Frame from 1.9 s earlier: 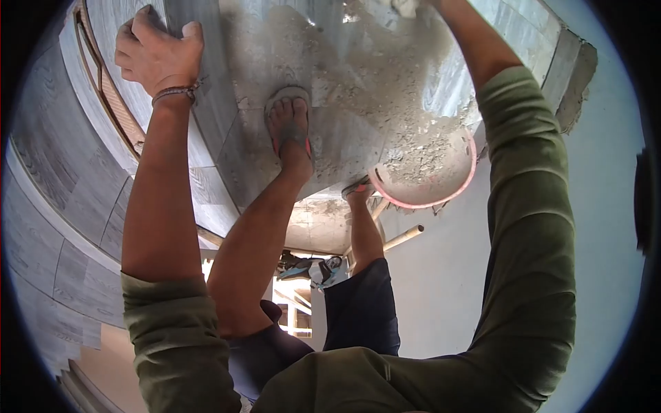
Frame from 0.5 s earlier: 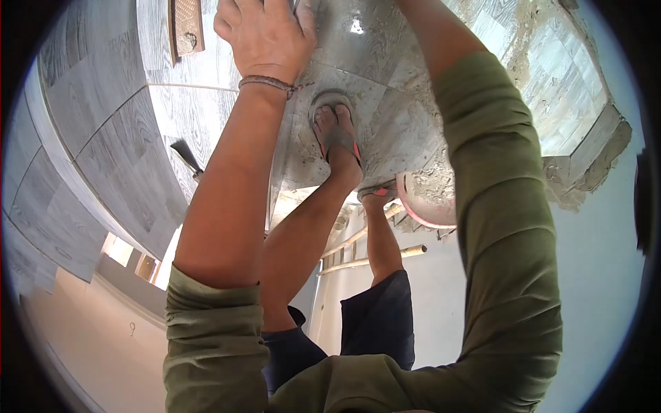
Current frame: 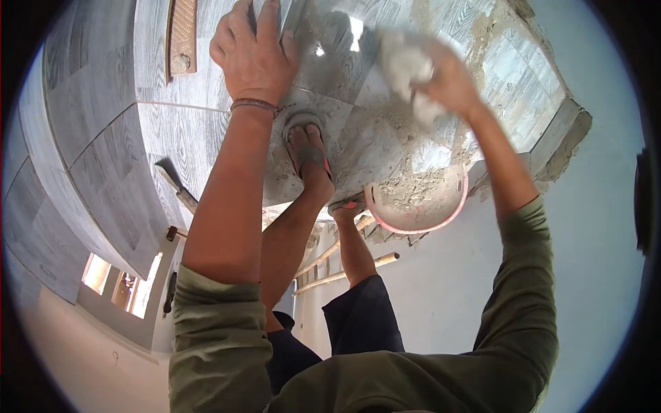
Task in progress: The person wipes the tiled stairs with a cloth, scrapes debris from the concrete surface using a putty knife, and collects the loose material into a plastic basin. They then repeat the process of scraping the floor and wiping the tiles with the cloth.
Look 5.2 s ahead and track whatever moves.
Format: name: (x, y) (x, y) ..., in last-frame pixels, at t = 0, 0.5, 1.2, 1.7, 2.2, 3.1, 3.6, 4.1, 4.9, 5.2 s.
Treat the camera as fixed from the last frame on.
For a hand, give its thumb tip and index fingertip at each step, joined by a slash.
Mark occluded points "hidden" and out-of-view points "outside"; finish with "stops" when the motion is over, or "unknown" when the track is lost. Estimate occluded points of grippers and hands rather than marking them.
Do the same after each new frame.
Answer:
dirty white cloth: (408, 70) (398, 127) (385, 183) (366, 157) (344, 127) (302, 112) outside outside outside outside
right hand: (415, 76)/(408, 45) (414, 32)/(400, 8) (387, 204)/(383, 190) unknown

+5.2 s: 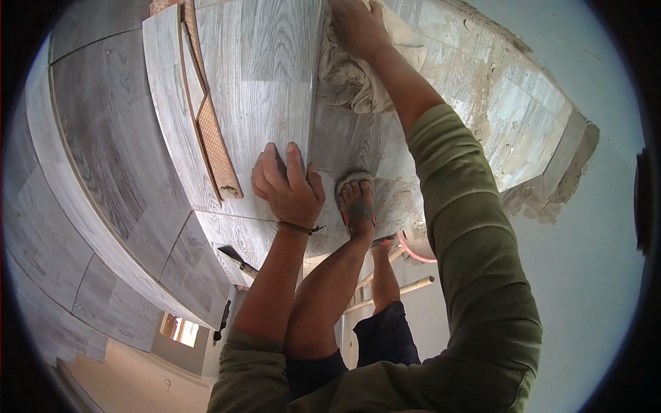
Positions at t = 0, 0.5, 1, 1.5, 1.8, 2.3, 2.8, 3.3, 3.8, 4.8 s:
dirty white cloth: (362, 70) (380, 66) (364, 61) (407, 69) (358, 61) (361, 63) (438, 74) (375, 48) (494, 105) (507, 150)
right hand: (333, 24)/outside (381, 16)/(407, 1) (338, 17)/outside (431, 35)/(442, 18) (342, 13)/outside (345, 17)/outside (404, 85)/(441, 56) (346, 71)/(363, 32) (490, 84)/(515, 91) (499, 145)/(520, 144)

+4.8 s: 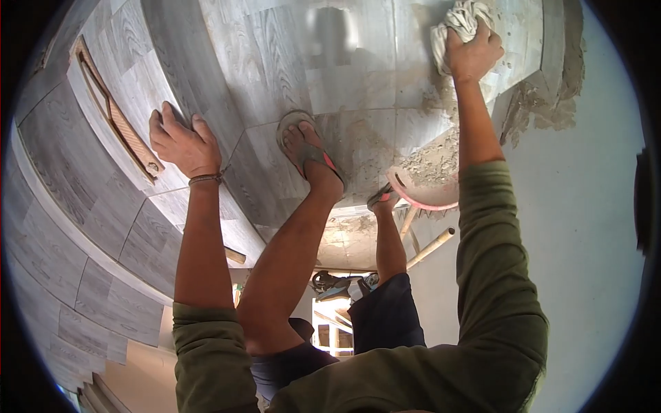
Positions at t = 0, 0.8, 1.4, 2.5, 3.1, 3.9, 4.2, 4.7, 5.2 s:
dirty white cloth: (461, 29) (436, 68) (388, 216) (427, 220) (420, 228) (413, 243) (409, 244) stops
putty knife: (229, 253) (229, 253) (207, 235) (438, 65) (437, 60) (434, 42) (432, 39) (423, 56) (425, 28)
left hand: (195, 116)/(165, 102) (181, 123)/(153, 123) (224, 245)/(215, 246) (434, 88)/(426, 70) (437, 85)/(426, 70) (435, 71)/(423, 58) (435, 68)/(422, 56) (426, 84)/(417, 68) (434, 49)/(427, 34)
right hand: (448, 27)/(475, 16) (430, 72)/(451, 54) (386, 229)/(399, 204) (424, 226)/(440, 211) (418, 237)/(432, 222) (411, 249)/(424, 233) (406, 252)/(419, 234) (401, 255)/(413, 236) (404, 254)/(415, 237)

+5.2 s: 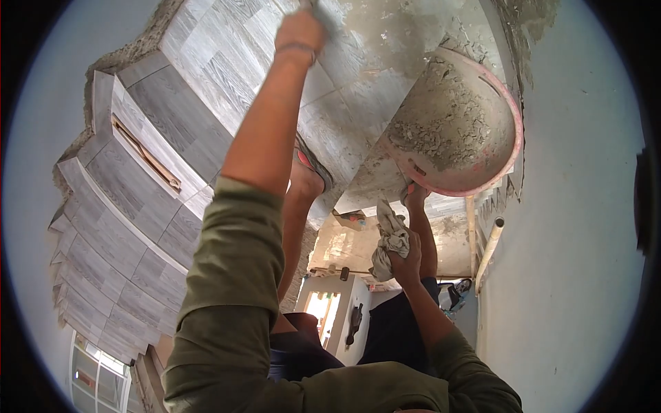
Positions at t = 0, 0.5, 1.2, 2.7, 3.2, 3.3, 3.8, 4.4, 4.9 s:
dirty white cloth: (390, 240) (390, 236) (392, 230) hidden (417, 96) (411, 62) outside (393, 20) outside
putty knife: (308, 5) (289, 10) (336, 35) (206, 91) stops
left hand: (313, 19)/(308, 9) (295, 34)/(291, 22) (337, 69)/(325, 42) unknown
right hand: (389, 249)/(402, 228) (388, 247)/(402, 224) (390, 231)/(402, 212) unknown

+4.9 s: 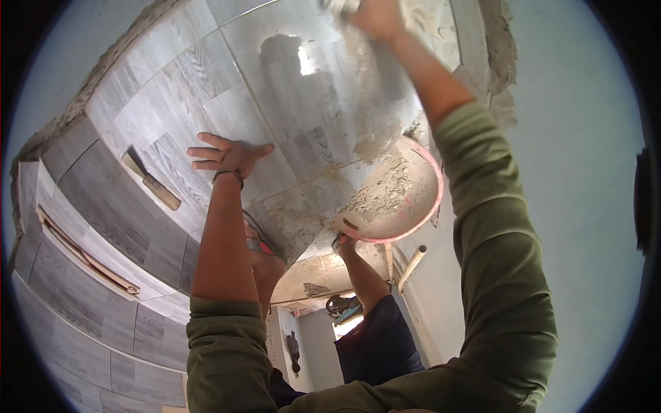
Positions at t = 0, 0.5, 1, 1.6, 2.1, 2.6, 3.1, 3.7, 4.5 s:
dirty white cloth: (343, 8) (426, 36) (338, 120) (399, 80) stops
putty knife: (150, 180) (150, 180) (150, 180) (161, 170) outside outside (424, 15) (434, 36) hidden
left hand: (270, 144)/(199, 140) (271, 144)/(200, 140) (270, 145)/(199, 139) (178, 179)/(162, 182) (388, 6)/outside outside (394, 13)/(409, 9) (403, 42)/(417, 29) outside
right hand: (344, 14)/outside (425, 47)/(439, 20) (343, 147)/(338, 122) (391, 104)/(408, 78) stops

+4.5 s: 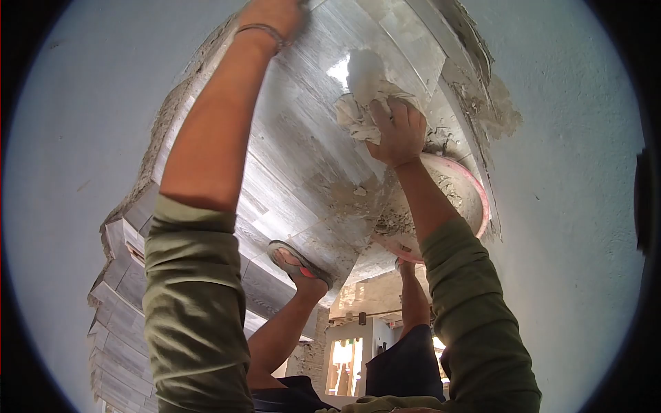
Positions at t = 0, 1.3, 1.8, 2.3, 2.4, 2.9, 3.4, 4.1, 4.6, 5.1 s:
dirty white cloth: (367, 112) (204, 120) (194, 115) (196, 122) (271, 64) (319, 34) (383, 30) (399, 110) (374, 237) (373, 249)
putty knife: hidden (204, 199) (204, 198) (204, 198) (204, 197) (205, 198) (205, 198) (204, 197) (215, 217) (234, 236)
left hand: (298, 12)/outside (224, 206)/(208, 213) (224, 206)/(208, 214) (225, 205)/(209, 213) (225, 206)/(208, 214) (224, 205)/(210, 213) (224, 204)/(209, 213) (224, 204)/(209, 212) (247, 240)/(226, 236) (323, 372)/(309, 352)
right hand: (368, 134)/(373, 104) (219, 115)/(199, 102) (199, 129)/(184, 110) (208, 122)/(194, 98) (253, 56)/(261, 21) (291, 16)/outside outside (390, 93)/(394, 59) (387, 242)/(370, 227) (312, 213)/(294, 206)

